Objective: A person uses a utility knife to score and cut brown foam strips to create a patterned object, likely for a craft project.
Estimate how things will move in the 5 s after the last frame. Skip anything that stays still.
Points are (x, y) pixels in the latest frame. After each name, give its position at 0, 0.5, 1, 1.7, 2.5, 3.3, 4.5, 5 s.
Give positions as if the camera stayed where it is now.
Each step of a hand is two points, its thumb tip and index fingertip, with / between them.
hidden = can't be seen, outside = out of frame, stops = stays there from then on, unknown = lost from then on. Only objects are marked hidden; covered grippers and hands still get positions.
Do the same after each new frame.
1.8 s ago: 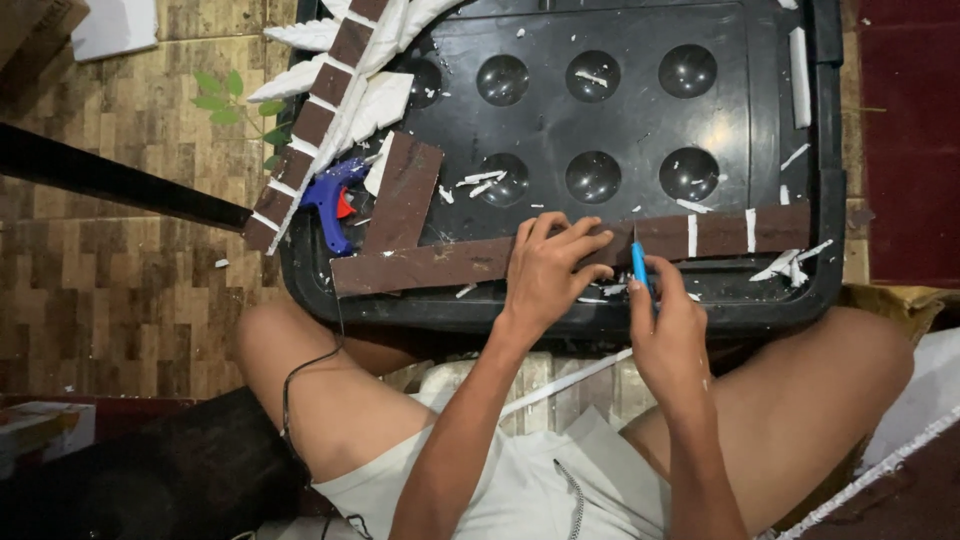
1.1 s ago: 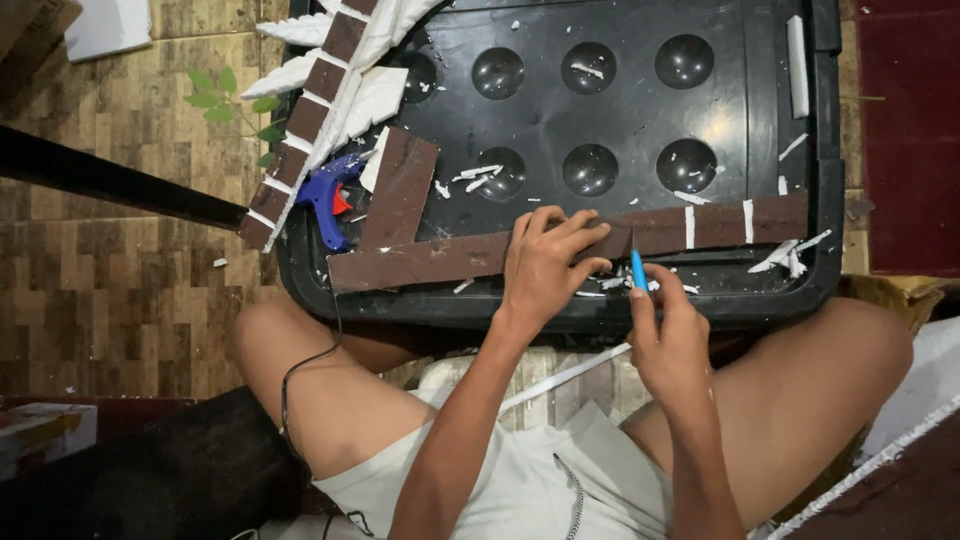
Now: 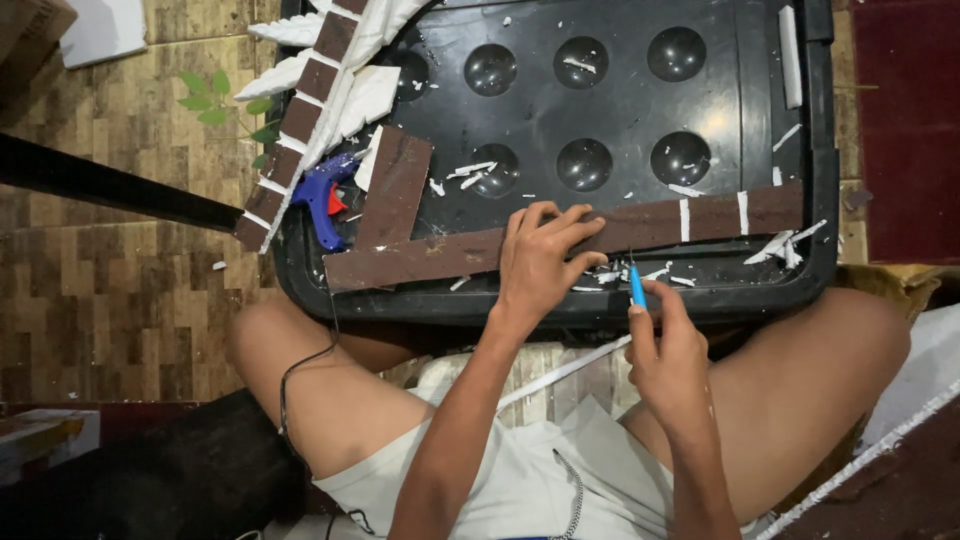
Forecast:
blue utility knife: (638, 289) (636, 299) (657, 257) (659, 259) (660, 252) (659, 250) (659, 279) (662, 298)
right hand: (639, 311)/(641, 293) (636, 322)/(641, 303) (676, 267)/(664, 249) (678, 272)/(666, 254) (679, 266)/(672, 243) (677, 264)/(670, 240) (681, 290)/(670, 265) (687, 298)/(673, 269)

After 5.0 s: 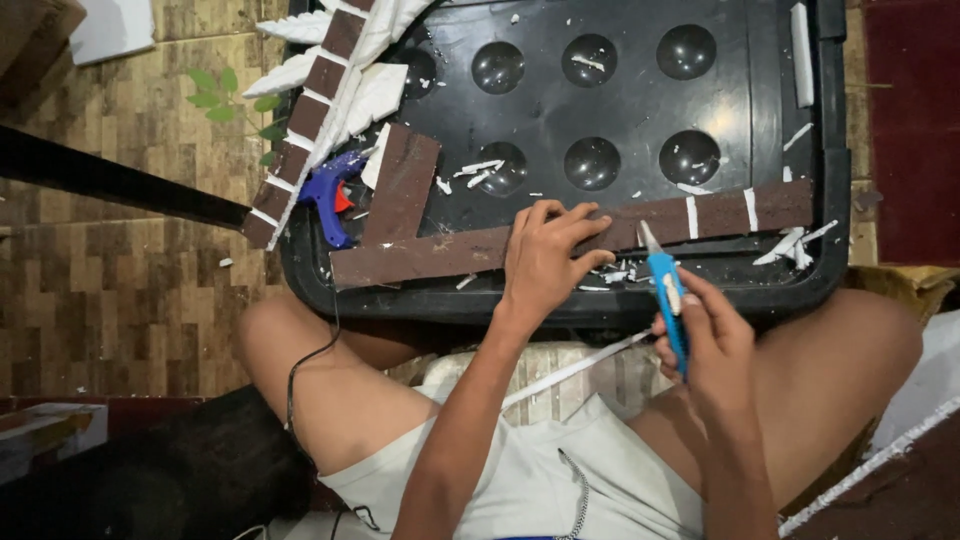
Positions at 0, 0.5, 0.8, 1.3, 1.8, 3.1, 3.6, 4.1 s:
blue utility knife: (667, 300) (689, 243) (699, 239) (697, 238) (693, 240) (695, 235) stops
left hand: (612, 258)/(604, 224) (632, 263)/(617, 222) (632, 244)/(626, 238) (620, 225)/(613, 191) (630, 236)/(622, 209) (630, 221)/(624, 208) (634, 219)/(627, 213) (638, 216)/(631, 213)
right hand: (692, 299)/(677, 271) (693, 248)/(702, 224) (702, 245)/(706, 225) (700, 245)/(706, 224) (697, 247)/(700, 225) (699, 242)/(702, 222) stops

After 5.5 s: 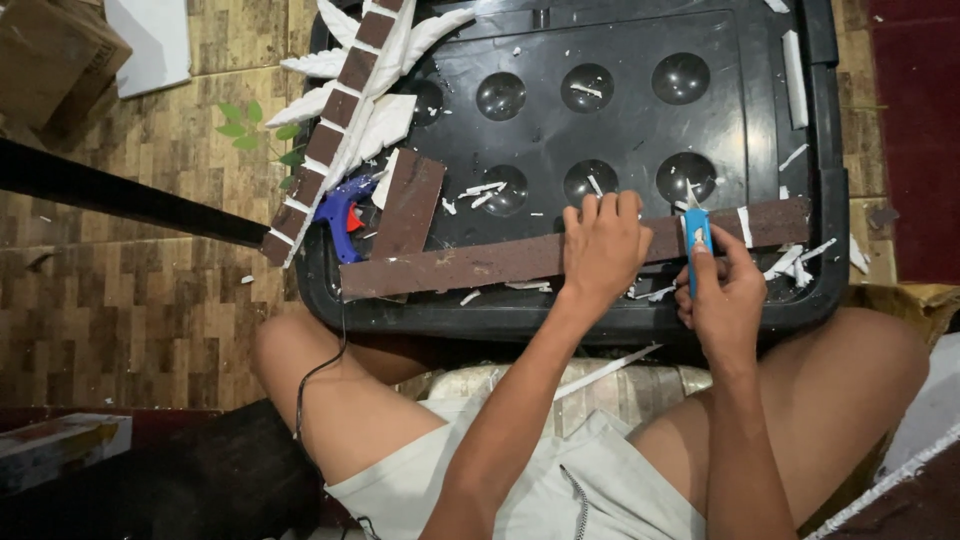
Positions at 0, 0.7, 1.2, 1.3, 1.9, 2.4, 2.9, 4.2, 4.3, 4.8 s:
blue utility knife: (698, 241) (697, 244) (696, 245) (696, 246) (781, 251) (795, 257) (786, 256) (777, 255) stops
left hand: (637, 224)/(633, 211) (626, 216)/(619, 202) (660, 275)/(637, 237) (657, 301)/(638, 262) (557, 285)/(525, 240) (548, 271)/(508, 229) (554, 282)/(515, 239) (555, 291)/(521, 243) stops
right hand: (702, 249)/(704, 228) (701, 250)/(702, 232) (702, 254)/(703, 234) (702, 254)/(704, 234) (771, 258)/(783, 243) (793, 258)/(796, 250) (785, 254)/(786, 247) (776, 252)/(774, 245) stops

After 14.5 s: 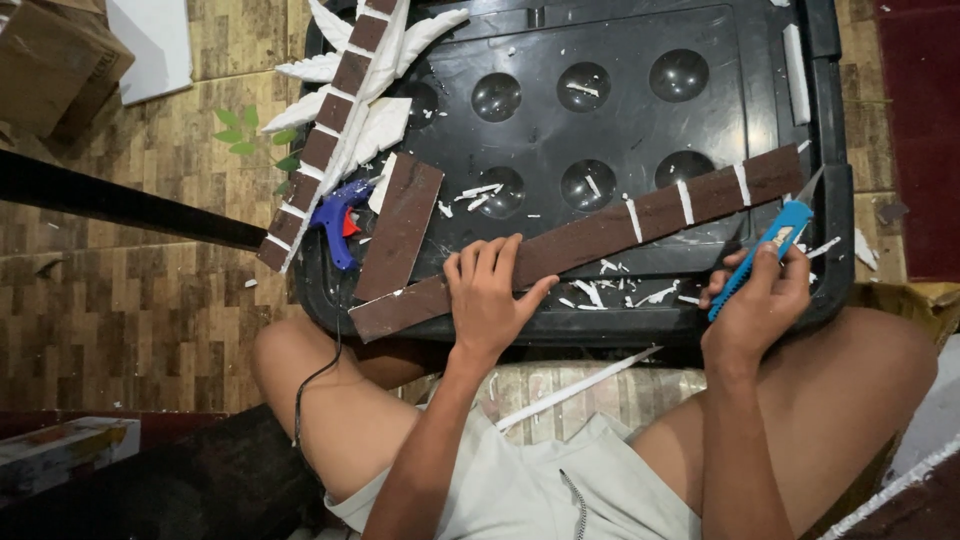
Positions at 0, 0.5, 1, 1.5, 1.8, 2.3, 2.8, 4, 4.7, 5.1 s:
blue utility knife: (768, 249) (701, 261) (680, 295) (680, 283) (677, 286) (673, 283) (674, 280) (670, 280) (669, 290) (674, 288)
left hand: (553, 277)/(517, 236) (555, 278)/(522, 236) (553, 277)/(535, 228) (628, 258)/(601, 207) (630, 262)/(611, 206) (633, 257)/(612, 212) (628, 258)/(614, 213) stops
right hand: (768, 246)/(763, 243) (705, 246)/(697, 252) (679, 293)/(686, 263) (680, 284)/(679, 245) (681, 292)/(682, 245) (679, 287)/(678, 249) (677, 293)/(681, 253) (672, 302)/(675, 258) (673, 307)/(674, 268) (674, 308)/(679, 268)

